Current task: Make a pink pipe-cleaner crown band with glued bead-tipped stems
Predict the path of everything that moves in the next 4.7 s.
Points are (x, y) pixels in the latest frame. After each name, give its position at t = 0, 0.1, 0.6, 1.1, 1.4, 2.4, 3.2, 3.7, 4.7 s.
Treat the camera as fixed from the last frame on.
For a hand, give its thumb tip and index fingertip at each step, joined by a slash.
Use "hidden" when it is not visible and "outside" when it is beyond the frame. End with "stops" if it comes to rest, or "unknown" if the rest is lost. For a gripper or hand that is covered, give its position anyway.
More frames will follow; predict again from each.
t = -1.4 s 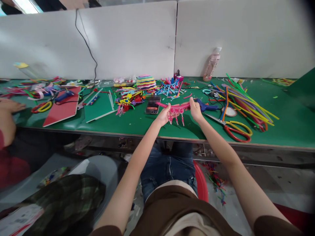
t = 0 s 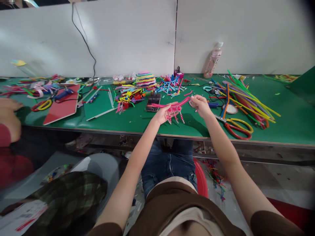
pink pipe-cleaner crown band: (174, 109) (174, 109) (168, 107) (166, 106) (171, 110) (174, 97) (169, 99) (169, 100) (169, 105)
left hand: (171, 104)/(177, 102) (171, 104)/(177, 102) (160, 98)/(168, 94) (157, 98)/(165, 92) (163, 100)/(168, 95) (169, 104)/(172, 101) (155, 90)/(157, 90) (156, 91)/(158, 91) (159, 97)/(160, 94)
right hand: (192, 96)/(193, 102) (197, 93)/(197, 100) (195, 94)/(196, 91) unknown

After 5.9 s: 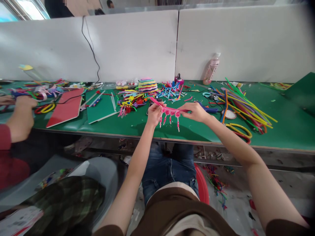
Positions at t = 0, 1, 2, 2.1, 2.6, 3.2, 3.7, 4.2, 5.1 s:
pink pipe-cleaner crown band: (170, 112) (175, 113) (177, 119) (178, 118) (175, 116) stops
blue pipe-cleaner crown band: (171, 89) (171, 89) (171, 89) (171, 89) (172, 88) (167, 70) (176, 102) (175, 115) (174, 101)
left hand: (163, 104)/(162, 103) (159, 105)/(159, 108) (180, 128)/(184, 117) (179, 128)/(184, 117) (175, 117)/(177, 112) (156, 95)/(157, 93) (150, 94)/(155, 95) (167, 114)/(168, 112) (162, 103)/(164, 99)
right hand: (181, 113)/(177, 112) (187, 106)/(186, 107) (188, 94)/(186, 95) (181, 87)/(179, 87) (182, 85)/(180, 84) (180, 62)/(180, 62) (188, 88)/(188, 90) (184, 108)/(185, 109) (183, 91)/(183, 92)

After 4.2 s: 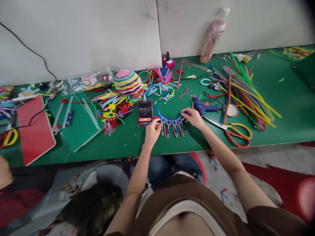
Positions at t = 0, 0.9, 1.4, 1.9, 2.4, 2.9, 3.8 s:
blue pipe-cleaner crown band: (171, 122) (167, 100) stops
left hand: (161, 124)/(161, 120) (153, 114)/(154, 108) (154, 126)/(149, 113) (161, 140)/(162, 131) (146, 135)/(146, 131) (165, 133)/(166, 130) (160, 122)/(168, 120)
right hand: (180, 115)/(181, 113) (176, 88)/(176, 87) (163, 118)/(161, 114) (169, 137)/(167, 139) (199, 122)/(196, 122) (174, 134)/(170, 132) (183, 119)/(178, 119)

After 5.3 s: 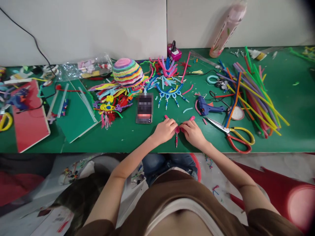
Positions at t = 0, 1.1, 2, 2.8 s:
pink pipe-cleaner crown band: (177, 130) (176, 132) (179, 136) (176, 138)
left hand: (175, 129)/(176, 128) (172, 131)/(172, 128) (172, 137)/(171, 134) (155, 111)/(157, 107)
right hand: (184, 129)/(179, 128) (184, 131)/(183, 127) (185, 136)/(184, 130) (184, 130)/(182, 129)

